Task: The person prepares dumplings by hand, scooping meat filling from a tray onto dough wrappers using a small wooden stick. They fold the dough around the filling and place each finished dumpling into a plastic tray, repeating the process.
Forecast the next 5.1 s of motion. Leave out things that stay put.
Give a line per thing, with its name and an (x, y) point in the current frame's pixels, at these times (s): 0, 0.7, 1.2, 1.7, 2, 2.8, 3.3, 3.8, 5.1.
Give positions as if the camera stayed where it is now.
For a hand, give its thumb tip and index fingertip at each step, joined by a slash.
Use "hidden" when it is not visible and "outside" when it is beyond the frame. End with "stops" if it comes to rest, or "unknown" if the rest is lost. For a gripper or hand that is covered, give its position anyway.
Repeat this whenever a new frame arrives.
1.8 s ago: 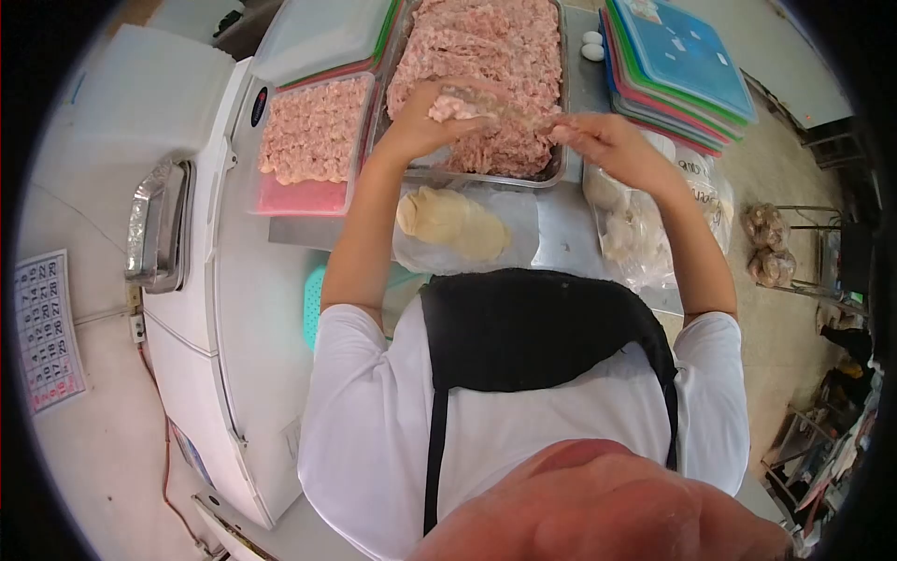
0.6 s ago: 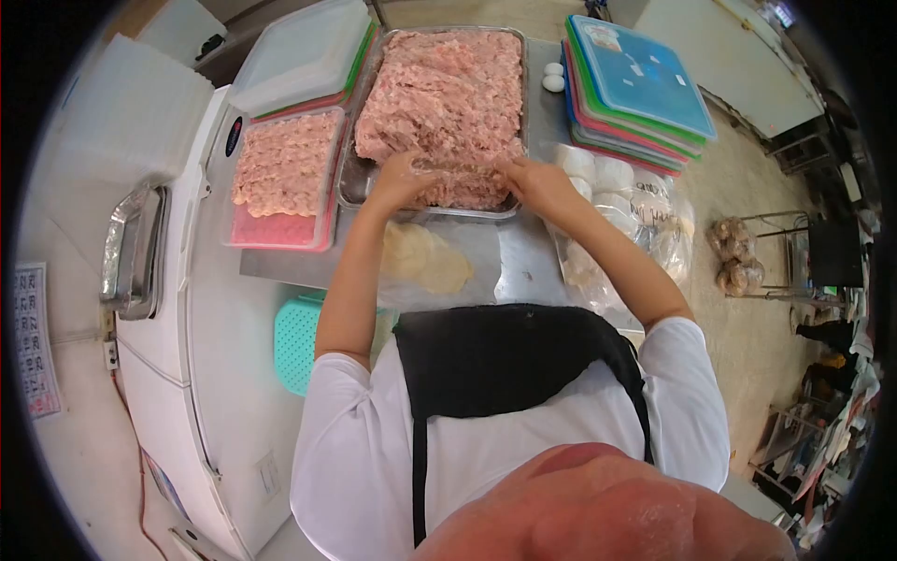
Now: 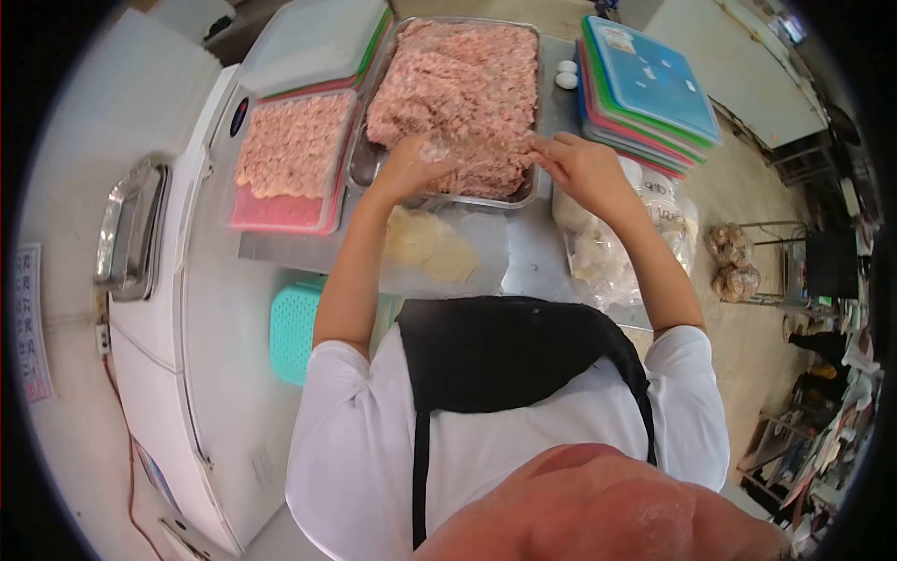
small wooden stick: (498, 150) (451, 149) (381, 173) (449, 157) (441, 190) (469, 161) (453, 157) (451, 143) (460, 151)
dumpling with round dough wrapper: (436, 150) (297, 183) (227, 202) (229, 192) (220, 195) hidden hidden hidden hidden
dumpling with round dough wrapper: hidden hidden hidden hidden hidden (424, 219) (398, 204) (411, 193) (409, 151)
left hand: (457, 165)/(448, 147) (345, 186)/(337, 167) (246, 201)/(229, 182) (254, 194)/(248, 172) (364, 227)/(371, 206) (405, 211)/(415, 205) (410, 206)/(407, 194) (405, 182)/(417, 175) (380, 132)/(409, 124)
right hand: (539, 160)/(537, 146) (475, 164)/(473, 148) (386, 195)/(389, 191) (473, 164)/(485, 163) (465, 193)/(481, 194) (473, 158)/(490, 157) (460, 158)/(478, 171) (463, 147)/(464, 171) (498, 170)/(497, 162)

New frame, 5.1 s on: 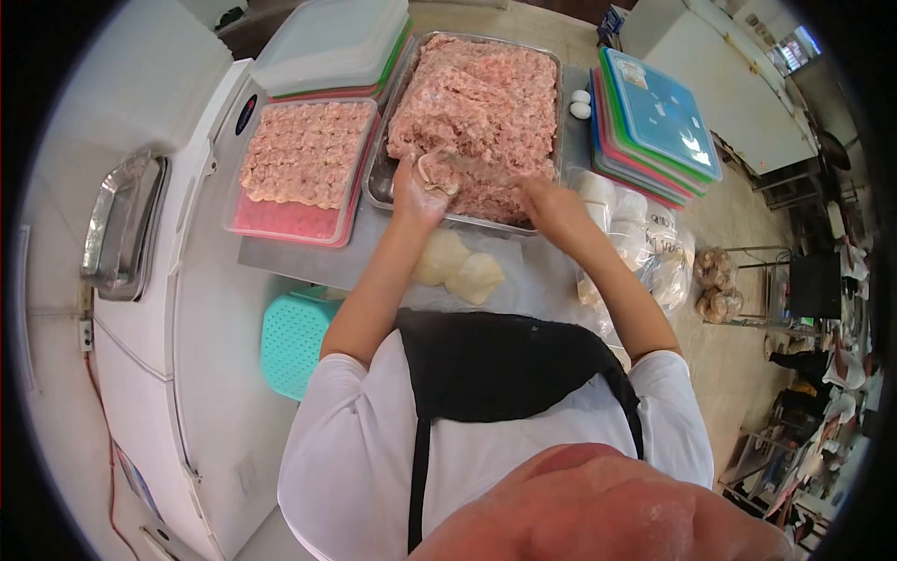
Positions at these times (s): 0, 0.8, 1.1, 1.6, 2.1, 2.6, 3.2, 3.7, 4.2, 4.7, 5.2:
small wooden stick: (491, 177) (503, 170) (489, 165) (513, 166) (502, 173) (492, 176) (369, 177) (376, 198) (424, 193) (444, 188) (471, 210)
dumpling with round dough wrapper: (437, 171) (446, 155) (436, 164) (440, 169) (441, 169) (434, 175) (298, 179) (224, 197) (239, 190) stops
left hand: (410, 148)/(438, 143) (471, 180)/(470, 141) (464, 184)/(451, 156) (457, 187)/(440, 143) (465, 180)/(452, 159) (455, 191)/(451, 163) (315, 187)/(306, 167) (230, 206)/(218, 183) (241, 195)/(241, 181) (249, 195)/(242, 176) (402, 240)/(403, 225)
right hand: (527, 200)/(524, 191) (531, 187)/(529, 191) (538, 175)/(529, 160) (552, 183)/(544, 172) (537, 185)/(537, 177) (533, 192)/(527, 177) (404, 203)/(413, 192) (388, 216)/(393, 214) (425, 223)/(428, 215) (454, 210)/(458, 202) (494, 217)/(500, 218)

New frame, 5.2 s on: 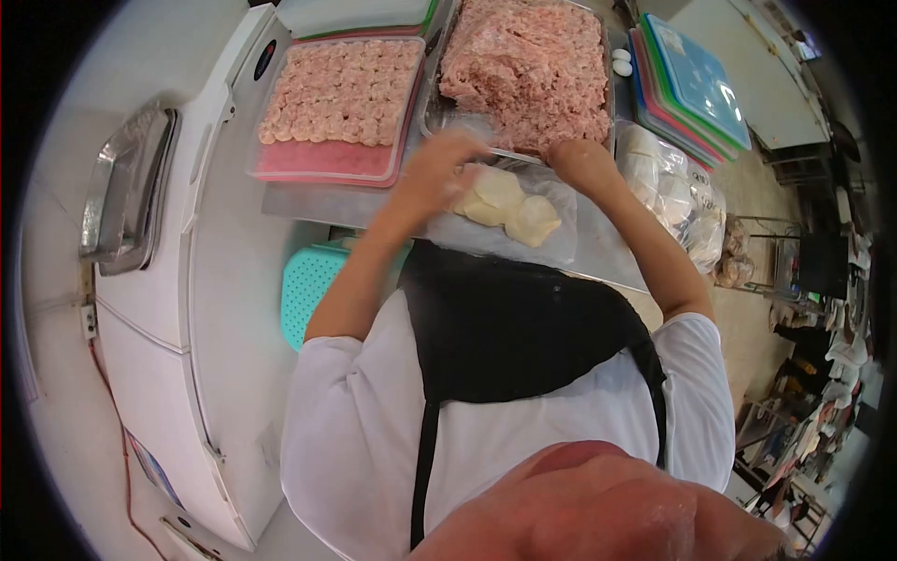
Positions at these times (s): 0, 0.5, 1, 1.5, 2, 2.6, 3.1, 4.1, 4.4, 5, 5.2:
small wooden stick: (533, 151) (545, 154) (537, 139) (536, 115) (536, 103) (554, 92) (578, 102) (561, 104) (515, 96) (543, 149) (553, 151)
dumpling with round dough wrapper: hidden (554, 213) (507, 170) (441, 98) (486, 82) (502, 64) (510, 92) (481, 112) (436, 89) (356, 138) (375, 150)
left hand: (481, 173)/(484, 156) (550, 227)/(550, 219) (511, 177)/(512, 171) (430, 88)/(439, 81) (436, 50)/(481, 53) (519, 79)/(507, 35) (529, 112)/(518, 102) (508, 136)/(487, 104) (466, 109)/(454, 80) (359, 155)/(348, 124) (378, 161)/(366, 125)
right hand: (557, 159)/(561, 161) (569, 159)/(570, 159) (554, 142)/(562, 148) (563, 127)/(571, 145) (563, 131)/(561, 115) (589, 122)/(581, 111) (605, 127)/(599, 114) (614, 134)/(607, 119) (557, 126)/(556, 105) (563, 172)/(571, 160) (567, 174)/(574, 162)

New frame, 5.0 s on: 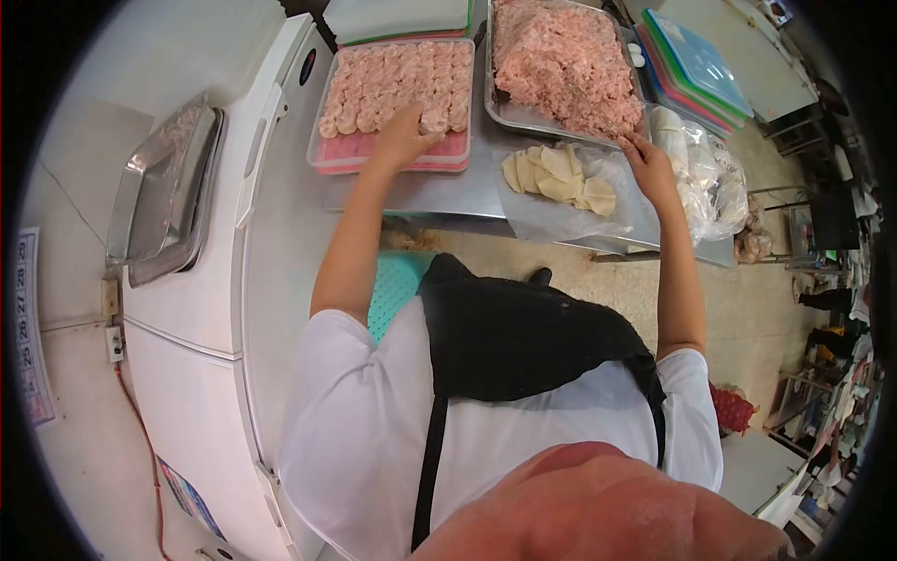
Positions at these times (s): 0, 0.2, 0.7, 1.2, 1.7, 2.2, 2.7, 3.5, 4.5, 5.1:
small wooden stick: (603, 125) (611, 126) (614, 109) (616, 136) (607, 134) (612, 130) (587, 84) (621, 79) (621, 111) (634, 95)
dumpling with round dough wrapper: (435, 121) (451, 133) stops
dumpling with round dough wrapper: hidden hidden hidden hidden (572, 146) (516, 85) (530, 68) (572, 60) (597, 89) (584, 84)
left hand: (439, 136)/(424, 110) (454, 144)/(438, 112) (458, 137)/(444, 110) (584, 155)/(578, 139) (569, 145)/(566, 145) (511, 79)/(506, 71) (504, 48)/(525, 45) (591, 71)/(574, 39) (612, 105)/(606, 85) (612, 101)/(589, 74)
right hand: (624, 141)/(625, 133) (627, 142)/(628, 134) (634, 118)/(631, 117) (639, 144)/(638, 145) (624, 137)/(627, 139) (623, 125)/(626, 135) (615, 103)/(612, 95) (648, 97)/(638, 101) (649, 125)/(636, 121) (666, 111)/(660, 108)

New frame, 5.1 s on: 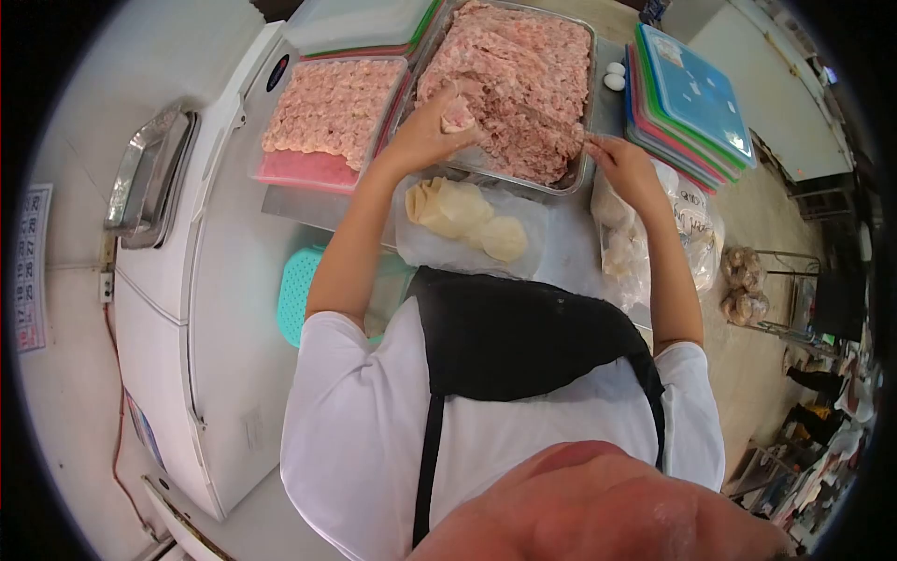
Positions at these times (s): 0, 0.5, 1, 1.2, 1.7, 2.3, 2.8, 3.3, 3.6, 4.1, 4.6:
small wooden stick: (552, 125) (408, 151) (433, 170) (458, 178) (503, 144) (532, 176) (546, 162) (517, 171) (518, 149) (487, 114) (502, 91)
dumpling with round dough wrapper: (457, 116) (379, 138) (330, 171) (345, 171) stops
dumpling with round dough wrapper: hidden hidden hidden hidden hidden hidden (455, 205) (408, 133) (413, 103) (436, 94) (446, 79)
left hand: (484, 137)/(473, 103) (396, 162)/(391, 134) (329, 180)/(324, 143) (341, 178)/(340, 142) (333, 174)/(344, 148) (384, 154)/(385, 135) (451, 191)/(451, 181) (396, 125)/(401, 118) (403, 99)/(411, 93) (393, 72)/(439, 65) (412, 56)/(445, 51)
right hand: (592, 147)/(592, 142) (456, 169)/(464, 155) (449, 196)/(465, 182) (471, 208)/(486, 196) (533, 171)/(541, 177) (558, 188)/(560, 189) (575, 158)/(577, 160) (542, 180)/(545, 180) (526, 150)/(537, 170) (516, 139)/(516, 120) (536, 114)/(538, 101)

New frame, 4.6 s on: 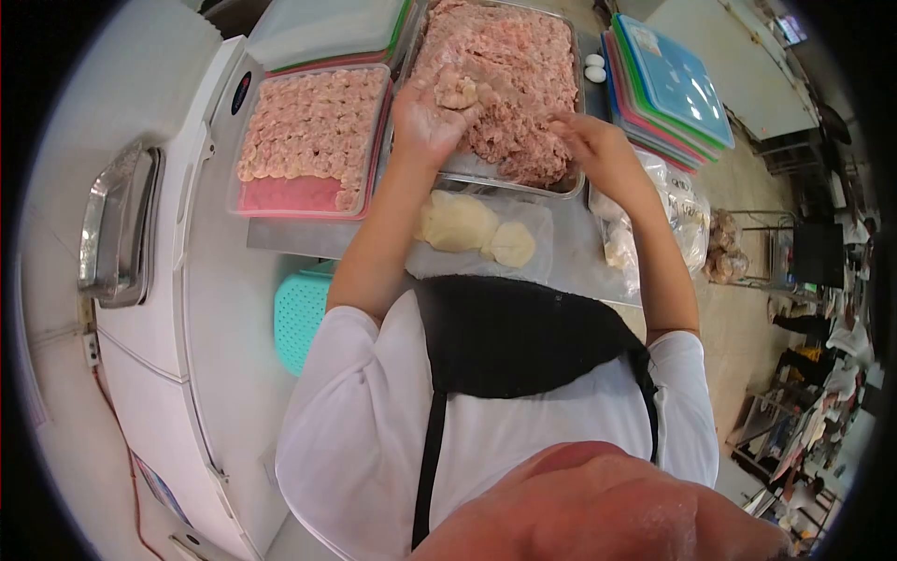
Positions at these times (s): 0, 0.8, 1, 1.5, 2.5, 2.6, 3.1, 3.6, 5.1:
small wooden stick: (519, 105) (535, 129) (548, 143) (512, 145) (456, 165) (459, 167) (514, 157) (544, 189) (514, 128)
dumpling with round dough wrapper: (455, 93) (480, 125) (483, 124) (459, 134) (323, 185) (331, 182) stops
left hand: (420, 68)/(450, 61) (507, 138)/(489, 117) (507, 146)/(489, 112) (483, 162)/(466, 116) (324, 197)/(310, 165) (332, 192)/(320, 159) (313, 180)/(300, 146) (444, 194)/(448, 177) (436, 114)/(460, 108)
right hand: (557, 130)/(554, 115) (574, 150)/(565, 134) (585, 152)/(583, 142) (557, 165)/(553, 149) (470, 195)/(475, 184) (474, 197)/(480, 186) (541, 183)/(539, 170) (567, 196)/(571, 198) (522, 138)/(521, 145)

